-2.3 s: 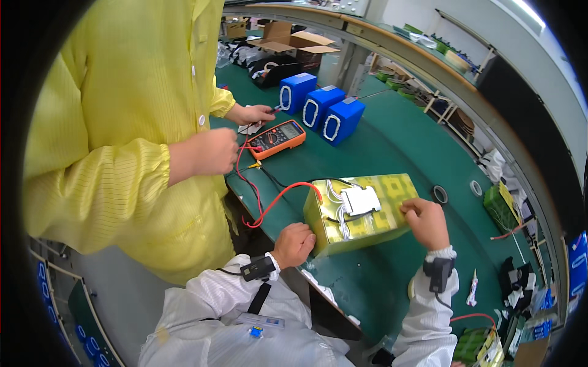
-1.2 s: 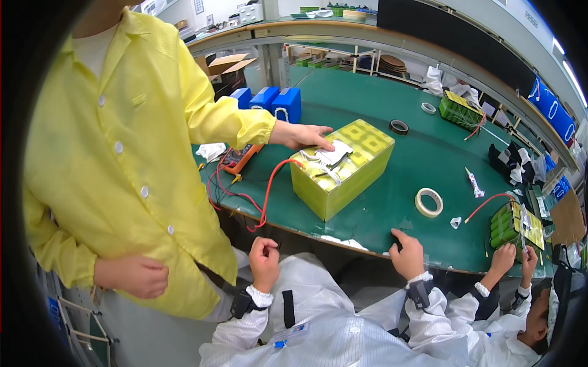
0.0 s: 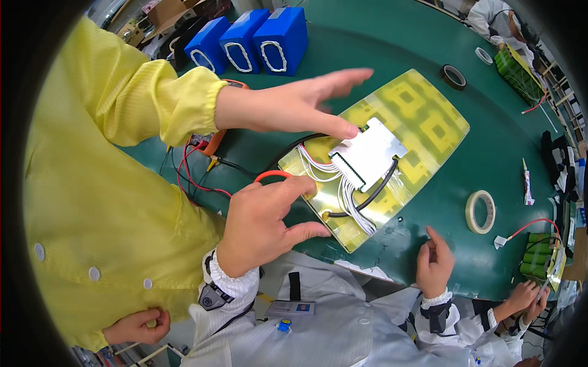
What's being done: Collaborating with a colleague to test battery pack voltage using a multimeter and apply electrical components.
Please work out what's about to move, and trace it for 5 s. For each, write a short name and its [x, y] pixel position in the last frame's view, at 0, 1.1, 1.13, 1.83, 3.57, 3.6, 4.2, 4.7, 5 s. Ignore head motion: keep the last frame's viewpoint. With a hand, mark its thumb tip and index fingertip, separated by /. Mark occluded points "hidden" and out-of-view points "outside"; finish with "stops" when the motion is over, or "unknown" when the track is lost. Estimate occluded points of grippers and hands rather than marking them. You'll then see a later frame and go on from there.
left hand: [326, 234]/[307, 191] [314, 226]/[318, 228] [314, 225]/[318, 228] [323, 212]/[321, 214] [321, 217]/[304, 216] [322, 218]/[304, 216] [331, 228]/[325, 226] [326, 210]/[281, 160] [342, 214]/[304, 153]
right hand: [425, 248]/[428, 229] [420, 252]/[423, 235] [421, 252]/[423, 234] [438, 261]/[442, 245] [447, 266]/[451, 264] [447, 267]/[451, 264] [453, 269]/[455, 265] [458, 152]/[466, 132] [445, 119]/[451, 112]

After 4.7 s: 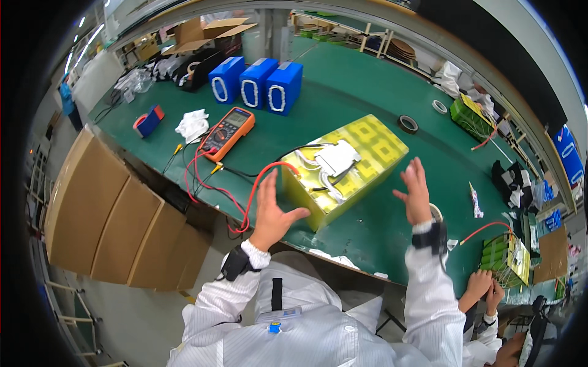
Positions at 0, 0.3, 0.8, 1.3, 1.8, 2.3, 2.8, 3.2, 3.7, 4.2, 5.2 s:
yellow-green battery pack with white circuit board and wires: [344, 168] [352, 170] [335, 163] [302, 150] stops
left hand: [306, 213]/[277, 169] [319, 213]/[293, 168] [324, 225]/[287, 189] [279, 207]/[255, 174] [290, 224]/[266, 194] [298, 244]/[285, 222] [303, 229]/[298, 231] [299, 235]/[295, 237] [298, 236]/[298, 236] [293, 235]/[292, 236] [295, 233]/[293, 233]
right hand: [407, 169]/[416, 160] [398, 149]/[404, 146] [367, 127]/[368, 118] [344, 119]/[357, 117] [347, 204]/[350, 185] [365, 224]/[372, 198] [414, 197]/[416, 181] [396, 130]/[408, 121] [394, 179]/[397, 177] [359, 153]/[365, 130] [420, 201]/[419, 183]

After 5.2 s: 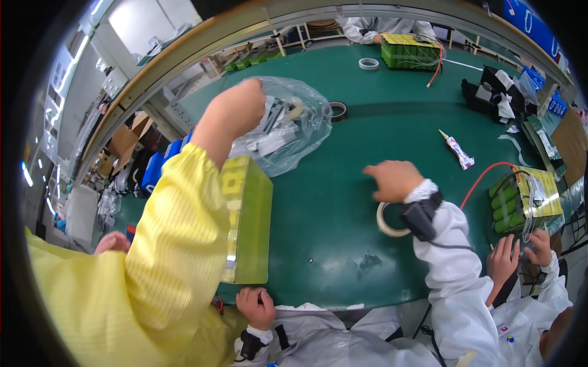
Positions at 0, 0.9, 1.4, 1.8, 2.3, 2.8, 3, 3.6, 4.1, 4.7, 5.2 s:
cream masking tape roll: [394, 218] [394, 218] [394, 218] [358, 178] [357, 175] [356, 174] [359, 172] [366, 175] [366, 174] [356, 177] [355, 178]
left hand: [264, 292]/[263, 292] [276, 283]/[273, 284] [272, 283]/[270, 284] [269, 291]/[267, 291] [270, 286]/[268, 287] [265, 291]/[264, 294] [253, 288]/[254, 289] [252, 284]/[253, 284] [249, 286]/[250, 286] [270, 287]/[268, 289] [271, 287]/[269, 290]
right hand: [376, 198]/[369, 175] [392, 166]/[396, 153] [394, 166]/[393, 157] [381, 179]/[379, 170] [383, 178]/[382, 173] [378, 185]/[374, 176] [365, 186]/[364, 175] [362, 189]/[361, 179] [358, 187]/[356, 179] [381, 185]/[378, 177] [382, 184]/[380, 176]

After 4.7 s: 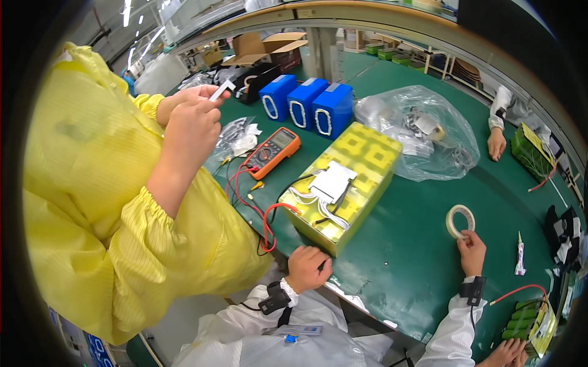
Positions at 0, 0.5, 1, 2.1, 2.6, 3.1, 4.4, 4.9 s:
cream masking tape roll: [460, 222] [459, 222] [451, 220] [488, 167] hidden hidden hidden [476, 128]
thin pale tape roll: [426, 1] [426, 1] [426, 1] [426, 1] [426, 1] hidden [436, 7] outside
left hand: [329, 260]/[326, 260] [329, 260]/[326, 262] [321, 259]/[320, 259] [322, 264]/[328, 255] [327, 261]/[325, 260] [287, 203]/[286, 203] [374, 174]/[373, 178] [382, 193]/[380, 197]
right hand: [460, 240]/[462, 232] [461, 240]/[462, 233] [455, 238]/[458, 230] [504, 173]/[506, 168] [444, 78]/[446, 78] [416, 6]/[423, 3] [437, 12]/[436, 10] outside

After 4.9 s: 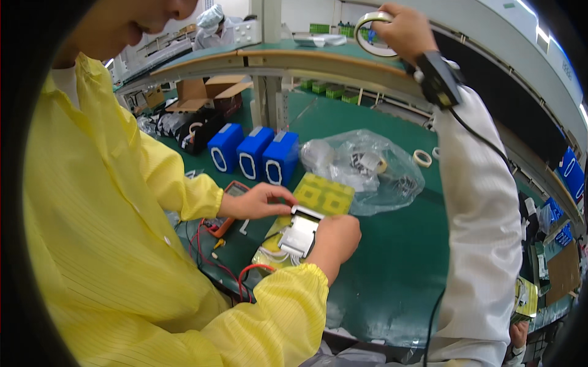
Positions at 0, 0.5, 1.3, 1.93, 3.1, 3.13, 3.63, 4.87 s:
thin pale tape roll: [378, 34] [425, 264] [432, 261] stops
left hand: [340, 234]/[339, 238] [327, 238]/[323, 242] [318, 255]/[320, 252] [321, 260]/[322, 255] [329, 217]/[332, 208] [334, 215]/[336, 207] [325, 308]/[318, 302] [301, 312]/[303, 302]
right hand: [381, 21]/[387, 19] [421, 277]/[428, 271] [396, 289]/[396, 280] [396, 282]/[396, 277] [393, 280]/[393, 277] stops

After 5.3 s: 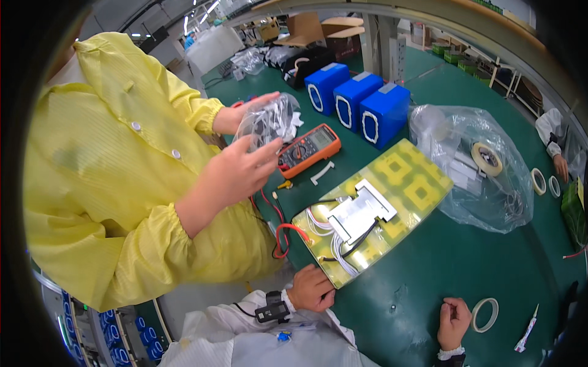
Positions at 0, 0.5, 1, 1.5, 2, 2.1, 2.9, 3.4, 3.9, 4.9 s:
left hand: [332, 289]/[338, 283] [330, 290]/[338, 283] [329, 292]/[338, 283] [333, 291]/[341, 283] [331, 290]/[338, 284] [332, 295]/[338, 288] [319, 335]/[314, 306] [355, 315]/[340, 317] [356, 311]/[344, 313] [353, 311]/[342, 312]

